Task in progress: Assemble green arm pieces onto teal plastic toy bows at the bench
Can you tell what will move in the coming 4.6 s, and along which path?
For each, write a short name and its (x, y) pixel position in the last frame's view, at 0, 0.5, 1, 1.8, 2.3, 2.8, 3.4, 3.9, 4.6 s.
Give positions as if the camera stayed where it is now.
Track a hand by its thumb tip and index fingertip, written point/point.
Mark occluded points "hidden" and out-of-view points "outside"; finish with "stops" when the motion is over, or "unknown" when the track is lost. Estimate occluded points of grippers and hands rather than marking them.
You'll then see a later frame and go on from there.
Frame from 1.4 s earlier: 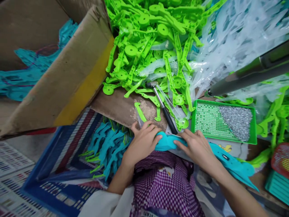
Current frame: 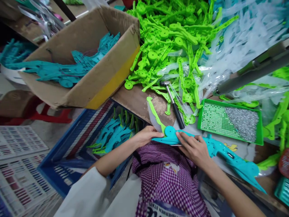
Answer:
teal toy bow with green arms: (210, 146) (213, 145) (224, 151) (231, 161) (230, 160) (206, 148) (197, 142) (203, 139) (214, 143)
thin metal pick tool: hidden (180, 144) (229, 128) hidden hidden hidden hidden hidden hidden
left hand: (167, 136)/(167, 133) (171, 131)/(172, 128) (176, 119)/(176, 121) (178, 115)/(177, 117) (179, 116)/(179, 118) (168, 129)/(164, 124) (158, 127)/(157, 122) (161, 116)/(161, 118) (164, 112)/(163, 114)
right hand: (180, 144)/(175, 134) (183, 142)/(179, 132) (216, 136)/(211, 123) (187, 140)/(187, 137) (186, 138)/(186, 136) (213, 140)/(209, 134) (188, 136)/(186, 132) (165, 134)/(164, 122) (176, 131)/(179, 116)

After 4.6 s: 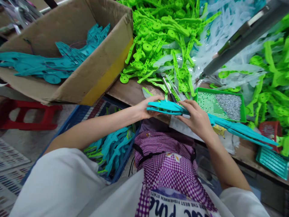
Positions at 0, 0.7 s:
teal toy bow with green arms: (211, 119) (218, 119)
right hand: (177, 116)/(178, 101) (203, 114)/(198, 113)

